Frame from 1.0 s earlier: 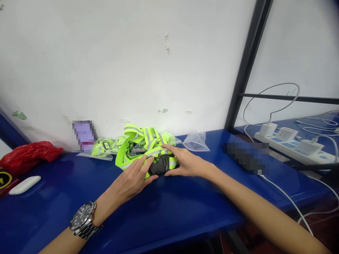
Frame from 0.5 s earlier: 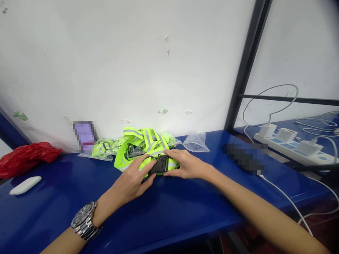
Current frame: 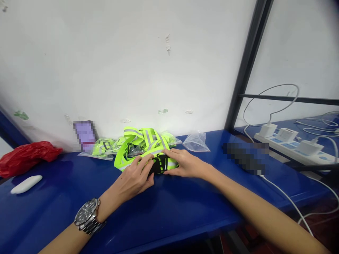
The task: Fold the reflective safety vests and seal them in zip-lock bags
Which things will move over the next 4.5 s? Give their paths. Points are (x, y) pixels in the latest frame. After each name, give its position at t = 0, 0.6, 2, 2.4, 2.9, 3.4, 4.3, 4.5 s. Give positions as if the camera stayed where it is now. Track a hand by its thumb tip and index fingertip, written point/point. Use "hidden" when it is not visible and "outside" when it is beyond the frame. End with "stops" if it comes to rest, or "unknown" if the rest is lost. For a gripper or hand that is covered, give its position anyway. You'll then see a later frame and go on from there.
neon yellow reflective vest: (147, 152) (150, 151) (155, 155) (153, 155) (150, 153) (151, 153) (154, 149) (153, 150)
left hand: (152, 171)/(155, 162) (149, 170)/(150, 152) (155, 180)/(158, 161) (159, 180)/(161, 162) (147, 167)/(145, 148) (155, 176)/(156, 156) (156, 150)/(153, 148) (155, 155)/(151, 151)
right hand: (165, 174)/(161, 154) (169, 170)/(166, 146) (173, 143)/(171, 149) (168, 148)/(167, 151) (154, 189)/(150, 181) (163, 158)/(161, 151) (164, 159)/(164, 150) (166, 158)/(166, 150)

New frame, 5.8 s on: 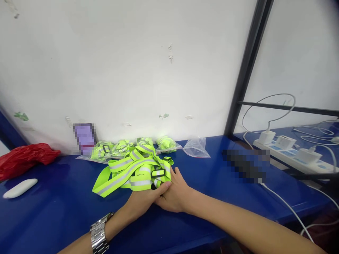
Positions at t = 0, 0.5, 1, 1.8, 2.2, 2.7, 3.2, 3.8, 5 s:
neon yellow reflective vest: (138, 171) (137, 172) (138, 174) (138, 176) (143, 178) (162, 165) (162, 164) (166, 164) (164, 160)
left hand: (166, 181)/(165, 172) (161, 174)/(160, 166) (151, 189)/(164, 182) (168, 190)/(168, 179) (167, 191)/(167, 176) (168, 188)/(163, 183) (167, 191)/(165, 183) (166, 196)/(166, 183) (159, 170)/(156, 180)
right hand: (151, 196)/(145, 174) (153, 213)/(152, 184) (164, 200)/(166, 193) (170, 175)/(175, 179) (130, 182)/(119, 166) (166, 138)/(167, 130) (165, 167)/(160, 156) (169, 207)/(156, 180) (164, 176)/(163, 173)

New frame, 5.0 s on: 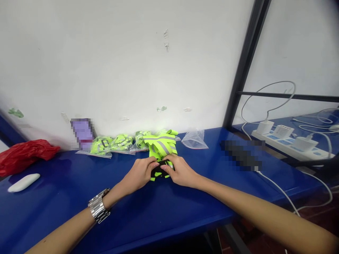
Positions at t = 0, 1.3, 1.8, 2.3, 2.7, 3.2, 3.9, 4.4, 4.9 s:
neon yellow reflective vest: (162, 152) (160, 153) (162, 154) (162, 154) (162, 157) (158, 162) (157, 161) (156, 158) (154, 172)
left hand: (157, 162)/(154, 171) (155, 173)/(155, 176) (154, 163)/(153, 168) unknown
right hand: (162, 166)/(161, 164) (164, 169)/(169, 173) (166, 160)/(166, 163) (162, 178)/(161, 165) (165, 172)/(164, 168) (160, 163)/(162, 166) (158, 178)/(157, 162) (157, 174)/(154, 161) (159, 165)/(163, 172)

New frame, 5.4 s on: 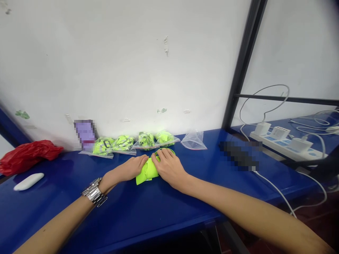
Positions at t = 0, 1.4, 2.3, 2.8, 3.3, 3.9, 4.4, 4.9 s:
neon yellow reflective vest: (151, 168) (154, 166) (150, 148) (144, 147) (150, 153) stops
left hand: (147, 160)/(147, 166) (148, 172)/(151, 165) (156, 152)/(153, 143) (153, 148)/(149, 141) (156, 157)/(154, 148) (157, 157)/(152, 147) (154, 155)/(148, 149) (159, 157)/(152, 148)
right hand: (158, 161)/(156, 158) (157, 176)/(158, 166) (154, 153)/(155, 139) (153, 150)/(149, 142) (153, 159)/(149, 152) (156, 155)/(151, 146) (157, 150)/(151, 145) (158, 159)/(153, 147)

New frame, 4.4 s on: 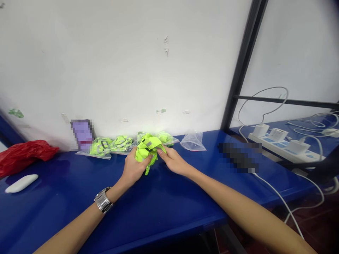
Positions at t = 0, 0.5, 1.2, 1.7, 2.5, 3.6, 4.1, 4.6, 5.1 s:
neon yellow reflective vest: (149, 150) (150, 152) (146, 150) (153, 153) (147, 149) (143, 150) (153, 154) (156, 157) (155, 158)
left hand: (153, 156)/(147, 150) (158, 159)/(152, 149) (152, 153)/(147, 148) (155, 162)/(152, 153) (150, 154)/(145, 148) (153, 153)/(149, 145) (159, 162)/(154, 152) (164, 166)/(158, 152) (162, 165)/(157, 151)
right hand: (156, 151)/(150, 146) (157, 161)/(152, 148) (154, 161)/(150, 141) (157, 157)/(152, 149) (159, 148)/(151, 149) (152, 162)/(144, 148) (156, 154)/(154, 149) (159, 157)/(160, 151) (158, 159)/(159, 152)

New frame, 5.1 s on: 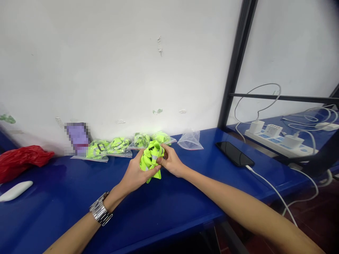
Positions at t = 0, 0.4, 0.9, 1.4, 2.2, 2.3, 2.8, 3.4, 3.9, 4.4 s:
neon yellow reflective vest: (152, 159) (152, 159) (152, 158) (154, 159) (161, 168) (160, 168) (162, 158) (163, 161) (160, 159) (161, 157)
empty clear zip-lock bag: (190, 140) (190, 140) (190, 140) (190, 140) (190, 140) (190, 140) (190, 140) (191, 140) (126, 137) (95, 203)
left hand: (159, 166)/(154, 152) (159, 164)/(154, 153) (151, 165)/(151, 152) (140, 162)/(150, 153) (151, 171)/(159, 159) (149, 172)/(159, 157) (154, 157)/(158, 143) (186, 134)/(181, 141) (123, 135)/(129, 137) (126, 187)/(131, 149)
right hand: (154, 161)/(156, 153) (153, 161)/(155, 154) (154, 166)/(151, 153) (159, 143)/(149, 151) (154, 167)/(154, 161) (154, 168)/(153, 160) (156, 157)/(158, 151) (158, 154)/(160, 147) (156, 159)/(157, 152) (157, 157)/(159, 150)

